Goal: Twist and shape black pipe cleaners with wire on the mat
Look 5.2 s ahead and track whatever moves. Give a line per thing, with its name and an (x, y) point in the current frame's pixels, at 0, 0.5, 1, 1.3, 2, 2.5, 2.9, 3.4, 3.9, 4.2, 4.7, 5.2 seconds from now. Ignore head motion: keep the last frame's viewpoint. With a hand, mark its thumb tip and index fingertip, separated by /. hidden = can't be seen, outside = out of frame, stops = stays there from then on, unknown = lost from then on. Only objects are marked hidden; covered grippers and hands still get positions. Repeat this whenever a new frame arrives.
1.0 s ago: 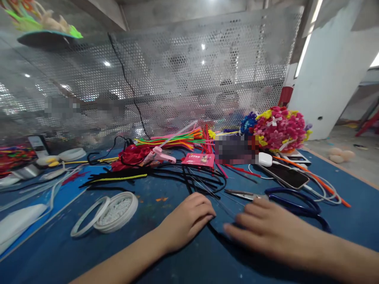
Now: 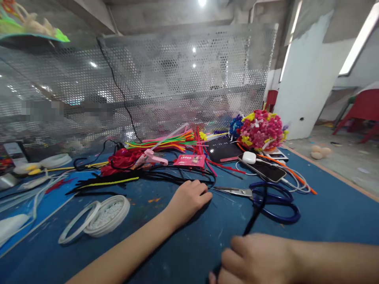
black pipe cleaner: (230, 232) (255, 212) (281, 211) (281, 210) (280, 210) (283, 210) (285, 212) (221, 193) (222, 192) (273, 180) (277, 233) (276, 232)
thin silver wire: (215, 191) (225, 166) (209, 176) (209, 180) (234, 177) (230, 184) (219, 188) (240, 177) (263, 216) (282, 250) (246, 174) (247, 174)
left hand: (208, 196)/(210, 196) (196, 120)/(199, 125) (217, 194)/(216, 197) (220, 200)/(220, 204) (215, 191)/(217, 191) (216, 193)/(215, 192) (217, 192)/(213, 192) (212, 199)/(218, 192) (223, 194)/(225, 205) (223, 198)/(224, 214) (213, 212)/(231, 206) (219, 195)/(220, 202)

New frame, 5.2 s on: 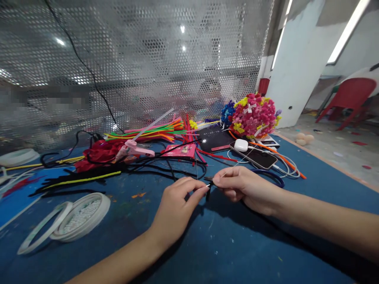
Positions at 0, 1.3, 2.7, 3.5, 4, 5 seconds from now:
black pipe cleaner: (266, 221) (262, 166) (251, 170) stops
thin silver wire: (238, 163) (280, 240) (264, 185) (276, 199) (281, 194) (285, 194)
left hand: (208, 188)/(209, 195) (212, 194)/(207, 190) (209, 203)/(214, 194) (209, 197)/(206, 194) stops
right hand: (211, 182)/(218, 188) (221, 210)/(216, 206) (216, 194)/(217, 198) (216, 200)/(218, 204) (217, 199)/(218, 202) (216, 196)/(216, 199)

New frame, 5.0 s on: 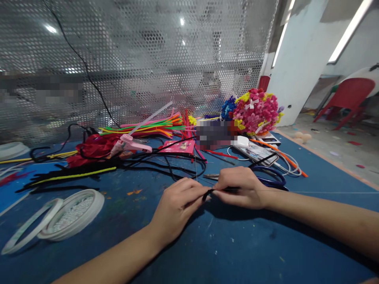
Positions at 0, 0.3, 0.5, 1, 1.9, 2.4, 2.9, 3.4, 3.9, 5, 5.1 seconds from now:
black pipe cleaner: (252, 166) (249, 167) (248, 166) (248, 168) (249, 163) (247, 164) (253, 172) (274, 169) (252, 169) (253, 172) (257, 173)
thin silver wire: (290, 192) hidden hidden hidden hidden (297, 224) (296, 242) (294, 264) hidden (283, 190) (280, 188)
left hand: (207, 196)/(214, 196) (206, 190)/(207, 207) (206, 190)/(206, 195) (208, 199)/(207, 200) (208, 196)/(210, 198) (208, 190)/(209, 205) (203, 198)/(206, 195) (213, 213)/(203, 231) (208, 205)/(206, 215) (202, 191)/(202, 192) (204, 193)/(205, 191)
right hand: (216, 194)/(216, 197) (216, 196)/(218, 202) (216, 196)/(216, 200) (214, 203)/(213, 205) (217, 193)/(216, 197) (218, 198)/(218, 203) (208, 194)/(215, 200) (223, 235)/(223, 227) (215, 203)/(216, 209) (210, 193)/(214, 194) (211, 194)/(214, 194)

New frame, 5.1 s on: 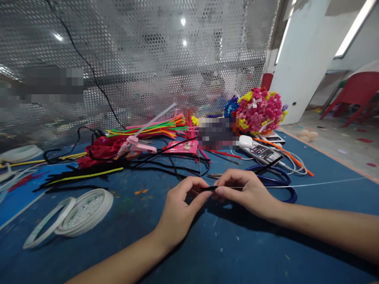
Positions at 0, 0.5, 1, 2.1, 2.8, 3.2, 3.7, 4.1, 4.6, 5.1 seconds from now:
black pipe cleaner: (261, 171) (259, 172) (260, 174) (278, 213) (258, 170) (255, 150) (254, 178) (282, 190) (204, 158) (157, 208)
thin silver wire: (284, 186) (276, 179) (275, 178) (281, 179) (255, 162) (243, 160) (244, 169) (215, 168) (180, 166) (214, 135)
left hand: (208, 191)/(209, 190) (211, 192)/(213, 194) (208, 190)/(210, 191) (212, 188)/(208, 195) (209, 182)/(208, 189) (207, 180)/(206, 187) (205, 181)/(205, 185) (211, 184)/(206, 193) (218, 195)/(208, 202) (208, 187)/(206, 181)
right hand: (215, 193)/(218, 193) (215, 190)/(224, 191) (213, 190)/(219, 191) (214, 188)/(210, 176) (216, 171)/(217, 175) (211, 179)/(213, 182) (213, 177)/(211, 186) (213, 182)/(211, 187) (209, 194)/(208, 193) (213, 176)/(213, 184)

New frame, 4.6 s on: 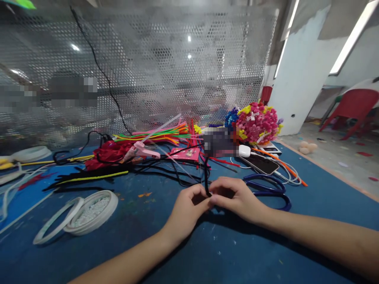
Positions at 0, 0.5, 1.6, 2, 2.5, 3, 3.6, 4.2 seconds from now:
black pipe cleaner: (206, 164) (163, 208) (200, 166) (202, 170) (190, 181) (180, 192) (170, 189) (180, 191)
thin silver wire: (185, 171) (216, 144) hidden hidden hidden (204, 189) (204, 194) hidden
left hand: (219, 199)/(208, 206) (210, 192)/(208, 186) (204, 203)/(213, 198) (207, 202)/(208, 204) (210, 213)/(209, 205) (197, 183)/(208, 198) (205, 199)/(206, 174) (201, 211)/(217, 201)
right hand: (210, 198)/(209, 197) (214, 181)/(214, 189) (216, 199)/(217, 206) (218, 208)/(221, 216) (219, 207)/(220, 214) (218, 201)/(221, 207) stops

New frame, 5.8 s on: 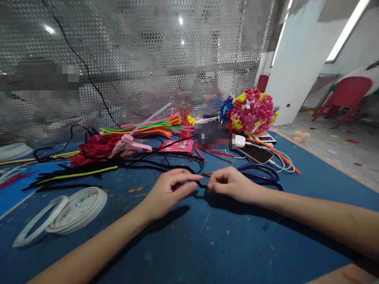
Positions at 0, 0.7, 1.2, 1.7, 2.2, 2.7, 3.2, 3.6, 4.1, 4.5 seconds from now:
black pipe cleaner: (185, 169) (180, 200) (172, 184) (194, 187) (180, 163) (193, 171) (189, 192) (161, 188) (182, 176) (189, 184)
left hand: (195, 184)/(203, 181) (195, 193)/(199, 189) (196, 175)/(186, 191) (190, 191)/(198, 188) (195, 185)/(194, 192) (194, 184)/(193, 191) (189, 190)/(193, 189) (191, 177)/(179, 191) (181, 164)/(190, 176) (181, 183)/(188, 185)

